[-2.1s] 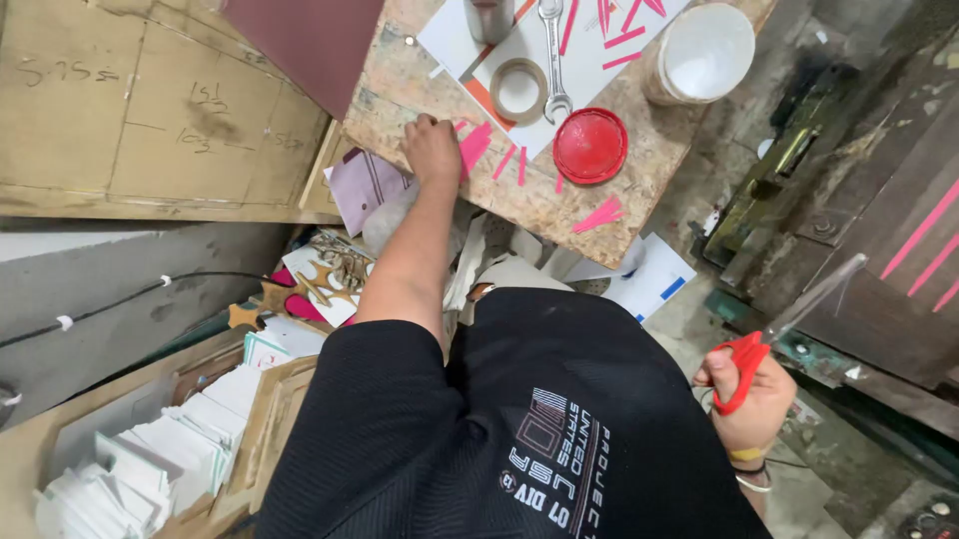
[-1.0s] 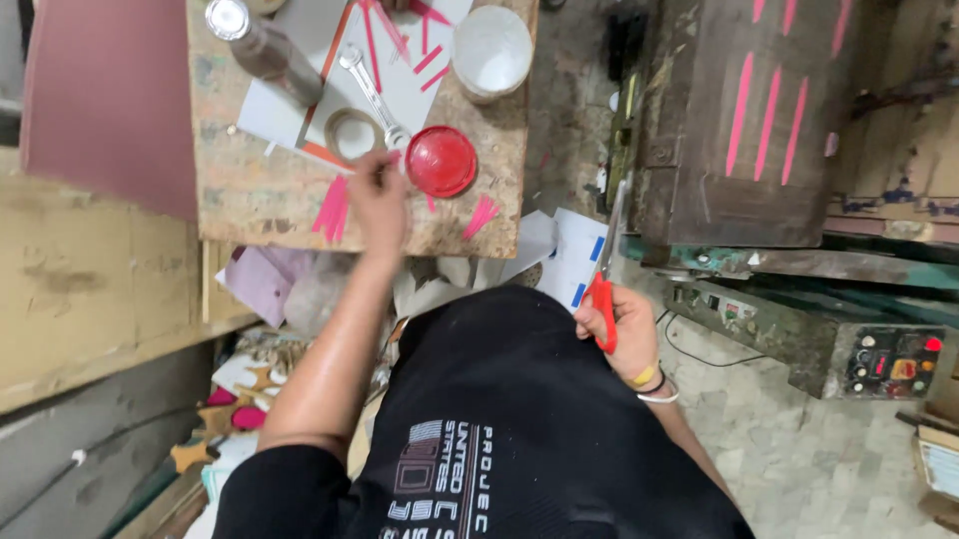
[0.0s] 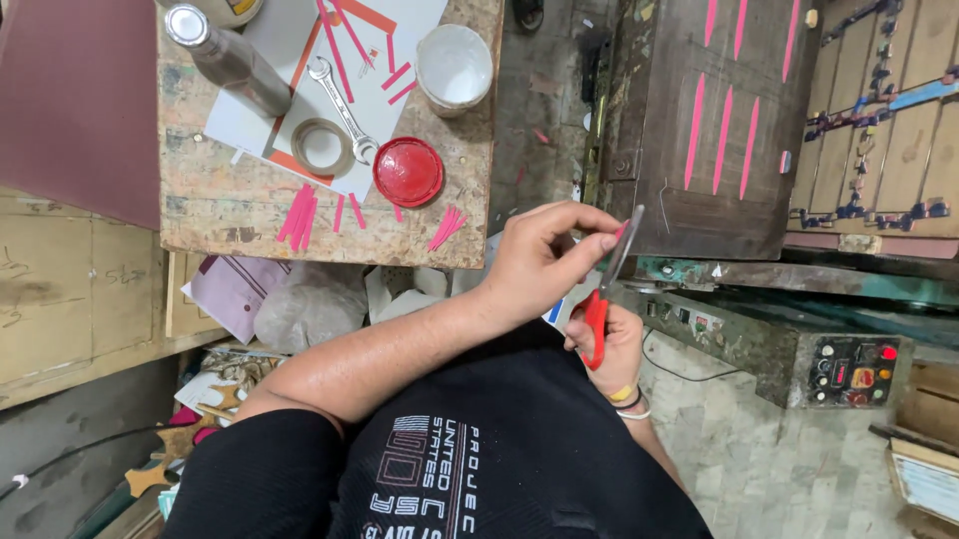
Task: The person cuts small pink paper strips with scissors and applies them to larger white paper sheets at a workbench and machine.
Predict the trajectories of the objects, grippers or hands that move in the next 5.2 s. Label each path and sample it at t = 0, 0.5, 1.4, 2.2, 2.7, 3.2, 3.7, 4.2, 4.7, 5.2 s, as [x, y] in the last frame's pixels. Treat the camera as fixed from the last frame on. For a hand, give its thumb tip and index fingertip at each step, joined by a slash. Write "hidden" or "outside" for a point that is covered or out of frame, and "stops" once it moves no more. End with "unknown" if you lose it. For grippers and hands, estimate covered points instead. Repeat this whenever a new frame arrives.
red-handled scissors: [604, 290] [612, 291] [607, 293] [651, 300] [631, 295] [587, 296] [585, 304] [586, 303] [601, 306] [591, 308]
pink paper strip: hidden hidden hidden hidden hidden [486, 206] [584, 265] [589, 262] [596, 262] [604, 263]
left hand: [607, 240]/[613, 229] [609, 242]/[613, 202] [614, 249]/[622, 224] [394, 204]/[385, 206] [345, 198]/[340, 200] [480, 205]/[479, 186] [588, 259]/[593, 228] [591, 258]/[594, 229] [594, 266]/[598, 250] [596, 263]/[604, 233]
right hand: [569, 322]/[573, 325] [585, 341]/[577, 320] [570, 322]/[576, 325] [616, 327]/[618, 336] [600, 323]/[602, 329] [566, 339]/[572, 339] [554, 343]/[559, 342] [551, 334]/[561, 335] [579, 357]/[566, 337] [557, 354]/[559, 341]

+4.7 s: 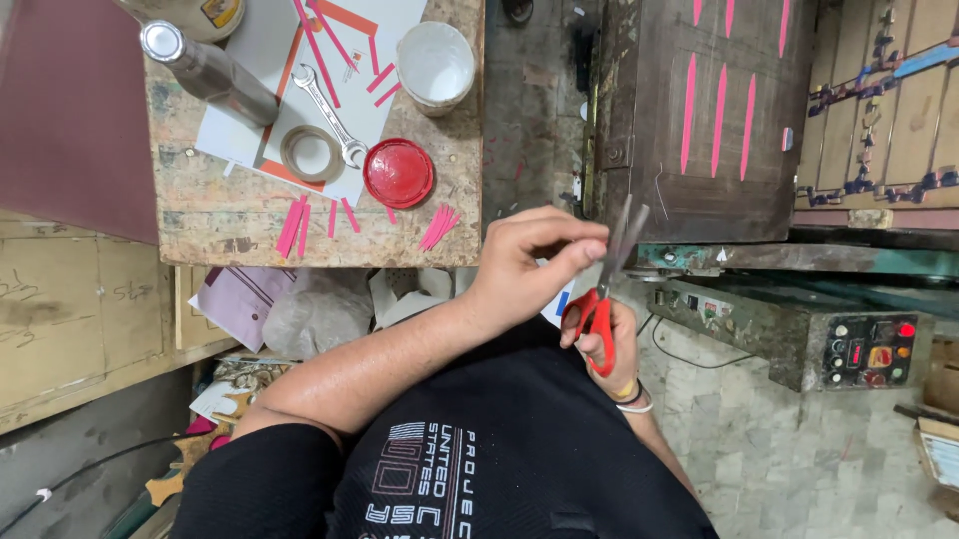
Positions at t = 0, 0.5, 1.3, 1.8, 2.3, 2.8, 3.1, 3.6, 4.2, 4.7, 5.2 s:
red-handled scissors: [604, 289] [594, 292] [593, 293] [601, 303] [597, 302] [645, 297] [652, 298] [653, 299] [574, 259] [566, 276] [597, 283]
pink paper strip: [598, 246] [606, 246] [609, 249] [572, 251] [570, 252] [472, 199] hidden hidden hidden hidden hidden
pink paper strip: hidden hidden hidden hidden hidden hidden hidden hidden [259, 188] [585, 237] [626, 241]
left hand: [596, 249]/[600, 233] [598, 247]/[605, 215] [605, 256]/[614, 226] [601, 249]/[605, 240] [596, 252]/[594, 243] [467, 201]/[467, 196] [411, 196]/[410, 191] [324, 207]/[320, 208] [266, 180]/[264, 179] [584, 227]/[586, 212] [627, 235]/[633, 212]
right hand: [584, 343]/[570, 322] [561, 340]/[562, 326] [556, 322]/[561, 316] [575, 359]/[572, 337] [558, 333]/[570, 335] [608, 319]/[609, 328] [614, 324]/[614, 335] [614, 324]/[617, 334] [551, 295]/[555, 291] [550, 336]/[549, 318] [558, 320]/[562, 318]

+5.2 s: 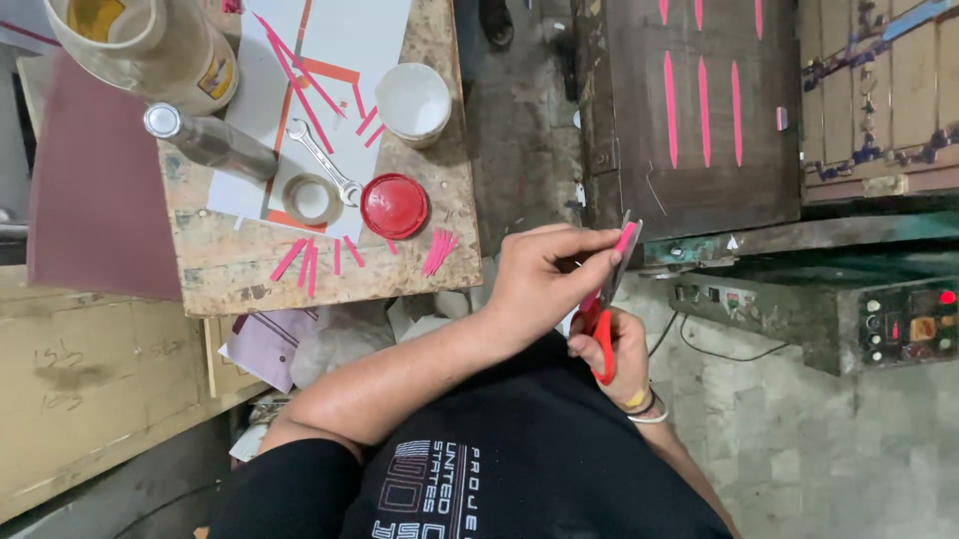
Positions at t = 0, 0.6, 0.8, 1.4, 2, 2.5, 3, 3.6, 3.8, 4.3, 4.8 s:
red-handled scissors: [605, 301] [602, 296] [602, 294] [619, 303] [621, 303] [619, 309] [619, 310] [649, 303] [666, 303] [660, 313] [635, 310]
pink paper strip: [611, 260] [611, 251] [607, 250] [598, 245] [604, 253] [618, 266] [623, 264] [535, 212] [464, 232] hidden hidden
left hand: [611, 254]/[615, 232] [612, 253]/[615, 229] [609, 247]/[610, 226] [599, 247]/[561, 167] [612, 260]/[577, 172] [614, 261]/[621, 242] [616, 268]/[623, 248] [535, 205]/[535, 195] [460, 230]/[459, 226] [361, 242]/[353, 236] [339, 250]/[338, 248]
right hand: [570, 340]/[576, 338] [569, 331]/[574, 331] [568, 327]/[573, 328] [600, 356]/[586, 339] [597, 343]/[590, 327] [587, 349]/[588, 333] [580, 339]/[587, 335] [608, 329]/[617, 331] [624, 330]/[625, 337] [619, 335]/[624, 344] [597, 335]/[602, 340]

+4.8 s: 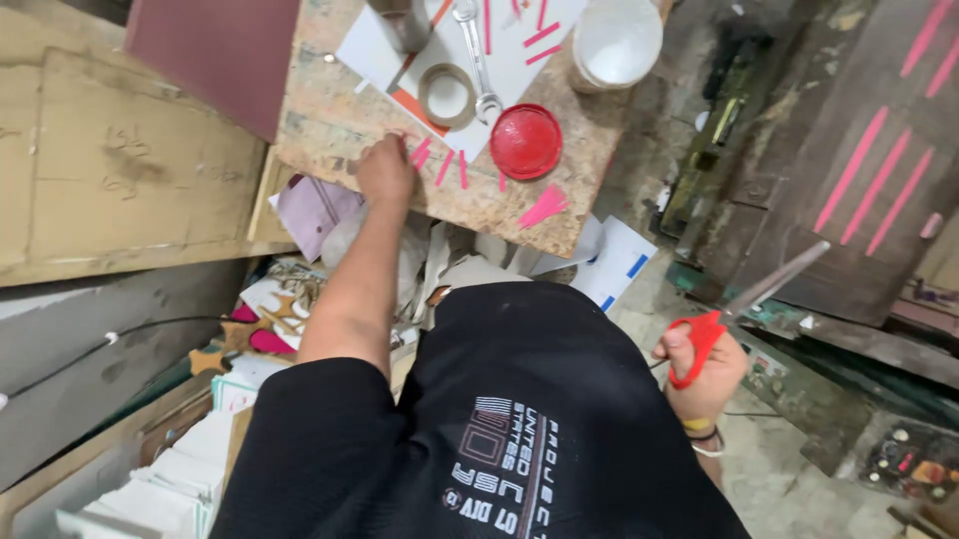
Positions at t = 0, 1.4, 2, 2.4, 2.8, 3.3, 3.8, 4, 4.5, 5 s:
red-handled scissors: [725, 317] [693, 307] [680, 306] [697, 307] [693, 309] [689, 310] [686, 305] [707, 307] [720, 323] [693, 313]
pink paper strip: [400, 139] [798, 257] [810, 257] [838, 255] [831, 254] [832, 253] [831, 254] [751, 177] hidden hidden
left hand: [401, 147]/[400, 145] [742, 255]/[757, 228] [743, 260]/[760, 232] [739, 258]/[752, 239] [735, 263]/[758, 231] [739, 265]/[768, 236] [733, 264]/[761, 236] [662, 191]/[668, 178] [511, 167]/[510, 164] [390, 149]/[388, 147]
right hand: [674, 329]/[674, 335] [656, 352]/[640, 333] [637, 324]/[636, 329] [665, 353]/[647, 327] [653, 350]/[644, 330] [643, 331]/[641, 338] [639, 325]/[640, 331] [660, 324]/[660, 330] [672, 336]/[672, 342] [647, 332]/[649, 342]

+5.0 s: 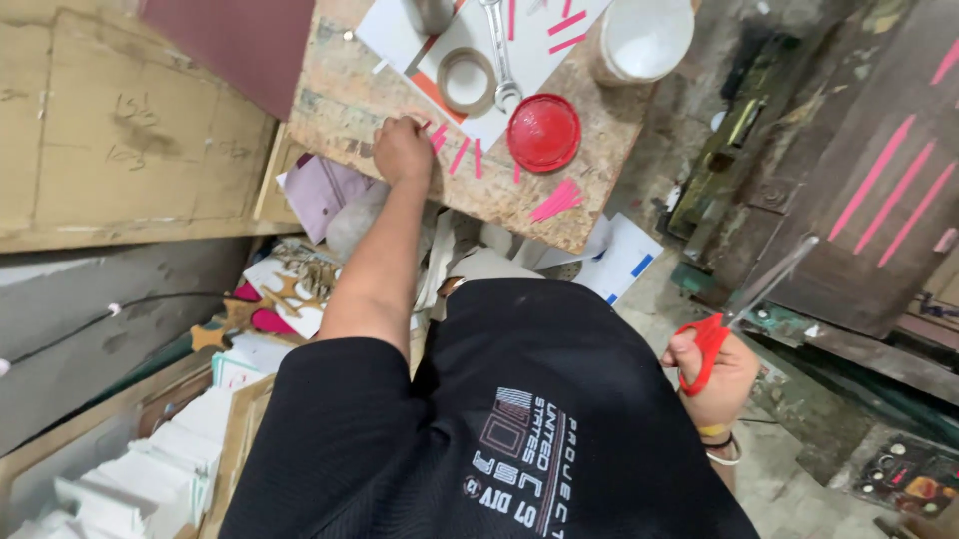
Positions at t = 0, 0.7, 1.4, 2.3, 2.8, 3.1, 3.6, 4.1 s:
red-handled scissors: [728, 319] [699, 305] [685, 313] [698, 326] [692, 325] [740, 319] [712, 265] [685, 268]
pink paper strip: hidden [659, 193] [745, 278] [739, 265] [738, 269] [714, 262] [683, 252] [649, 255]
left hand: [421, 129]/[419, 127] [660, 189]/[665, 175] [754, 274]/[771, 248] [777, 279]/[768, 269] [772, 285]/[761, 272] [761, 313]/[781, 302] [650, 319]/[687, 311] [643, 261]/[660, 215]
right hand: [678, 335]/[678, 345] [655, 334]/[657, 333] [634, 332]/[639, 333] [655, 361]/[648, 344] [637, 345]/[648, 350] [705, 359]/[684, 331] [655, 300]/[645, 282] [628, 291]/[632, 284]

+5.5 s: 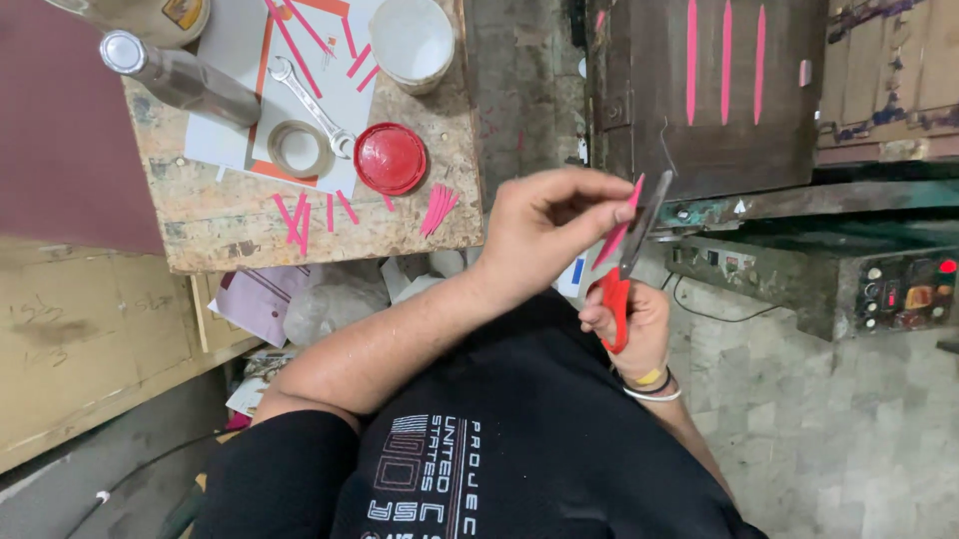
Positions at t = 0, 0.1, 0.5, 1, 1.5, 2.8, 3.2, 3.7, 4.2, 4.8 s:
red-handled scissors: [623, 269] [635, 266] [658, 266] [653, 271] [614, 276] [612, 273] [652, 236] [608, 278] [604, 283] [628, 272]
pink paper strip: [620, 222] [567, 176] [463, 183] hidden hidden hidden hidden hidden hidden hidden
pink paper strip: [286, 217] [286, 217] [286, 217] [253, 208] [141, 234] [569, 235] [592, 223] [595, 244] [600, 253] [531, 191]
left hand: [618, 212]/[625, 193] [566, 169]/[567, 148] [464, 191]/[460, 185] [329, 178]/[321, 180] [430, 143]/[427, 135] [579, 236]/[587, 211] [585, 274]/[601, 256] [607, 223]/[610, 197] [613, 236]/[620, 215] [564, 158]/[569, 145]
right hand: [580, 310]/[590, 310] [597, 311]/[599, 308] [622, 303]/[625, 309] [619, 301]/[621, 311] [585, 316]/[589, 317] [568, 317]/[571, 318] [617, 288]/[606, 258] [589, 338]/[573, 309] [561, 327]/[571, 319] [585, 307]/[591, 313]

